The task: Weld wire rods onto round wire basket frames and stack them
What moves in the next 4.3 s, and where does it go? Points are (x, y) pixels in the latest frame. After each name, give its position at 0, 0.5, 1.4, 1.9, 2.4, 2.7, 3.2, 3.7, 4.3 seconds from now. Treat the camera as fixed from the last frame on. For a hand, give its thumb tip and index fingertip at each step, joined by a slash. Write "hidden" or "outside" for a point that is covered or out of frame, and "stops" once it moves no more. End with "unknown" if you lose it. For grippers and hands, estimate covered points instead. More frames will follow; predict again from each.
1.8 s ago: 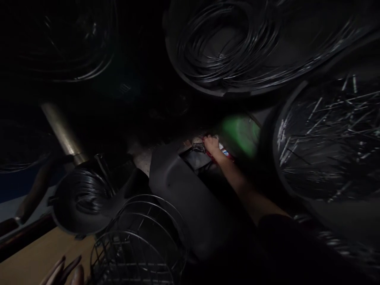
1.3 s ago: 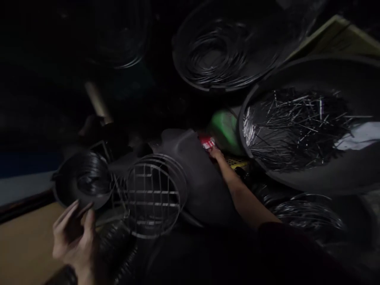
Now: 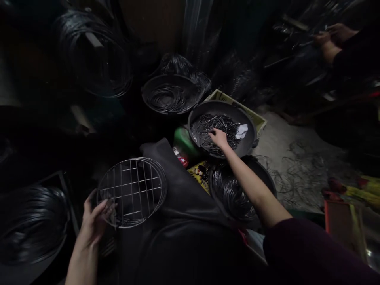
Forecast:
round wire basket frame: (132, 191) (130, 172) (132, 174) (106, 161) (102, 153) (95, 150) (96, 153) (90, 147) (81, 147)
short wire rod: hidden hidden (131, 178) (102, 167) (96, 157) (88, 150) (98, 157) (88, 146) hidden
left hand: (109, 200)/(95, 188) (125, 193)/(113, 174) (131, 190)/(121, 170) (103, 182)/(85, 160) (98, 174)/(82, 153) (93, 168)/(75, 146) (89, 166)/(73, 144) (84, 155)/(67, 134) (75, 168)/(42, 155)
right hand: (207, 133)/(205, 133) (208, 132)/(208, 129) (135, 180)/(134, 178) (109, 173)/(104, 170) (106, 163)/(99, 162) (98, 158)/(92, 156) (99, 151)/(104, 148) (91, 139)/(100, 138) (127, 160)/(139, 164)

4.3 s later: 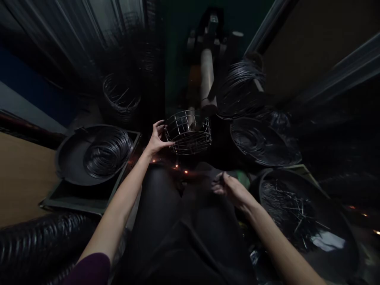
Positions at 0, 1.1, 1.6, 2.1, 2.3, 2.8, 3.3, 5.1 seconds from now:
round wire basket frame: (188, 133) (195, 144) (196, 143) (192, 142) (193, 141) (191, 131) (184, 123) hidden
left hand: (175, 144)/(163, 121) (190, 154)/(191, 135) (190, 151)/(192, 132) (188, 145)/(190, 127) (188, 141)/(190, 123) (191, 131)/(188, 107) (169, 149)/(166, 113) unknown
right hand: (222, 171)/(215, 177) (203, 155)/(194, 146) (202, 152)/(193, 143) (203, 143)/(201, 141) (202, 138)/(202, 137) (218, 138)/(217, 133) (277, 193)/(275, 190) (256, 176)/(250, 173)

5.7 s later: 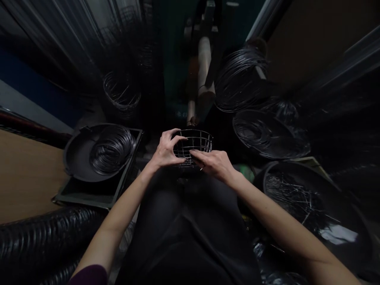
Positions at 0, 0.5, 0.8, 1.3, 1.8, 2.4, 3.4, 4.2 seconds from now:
round wire basket frame: (192, 148) (195, 144) (195, 138) (194, 140) (190, 133) (191, 128) (192, 143) (194, 138)
short wire rod: (191, 150) (193, 146) (194, 137) (196, 142) (193, 132) hidden hidden hidden
left hand: (185, 158)/(185, 139) (188, 154)/(189, 135) (188, 147)/(190, 128) (189, 144)/(189, 126) (189, 134)/(188, 116) (176, 138)/(166, 116) (189, 152)/(189, 134) (190, 144)/(191, 126)
right hand: (195, 159)/(189, 151) (198, 152)/(192, 147) (197, 144)/(193, 139) (201, 141)/(199, 137) (202, 130)/(203, 129) (232, 132)/(219, 143) (194, 156)/(192, 150) (200, 143)/(193, 138)

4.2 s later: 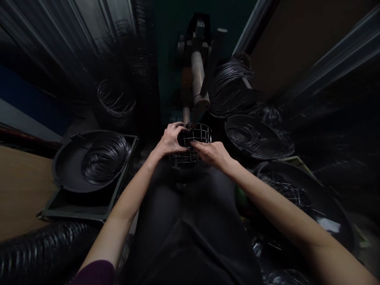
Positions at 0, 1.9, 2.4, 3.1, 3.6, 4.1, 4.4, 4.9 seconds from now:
round wire basket frame: (191, 143) (184, 125) (186, 134) (190, 150) (192, 151) (189, 152) (192, 152) (193, 151)
short wire rod: hidden hidden hidden (197, 160) (190, 159) (201, 168) (208, 174) (191, 158)
left hand: (187, 149)/(187, 132) (172, 146)/(165, 118) unknown
right hand: (197, 148)/(189, 143) (257, 188)/(261, 190) (275, 184)/(277, 187) (207, 162)/(205, 163) (197, 160)/(191, 158) (226, 184)/(227, 174) (210, 174)/(209, 169) (197, 161)/(189, 154)

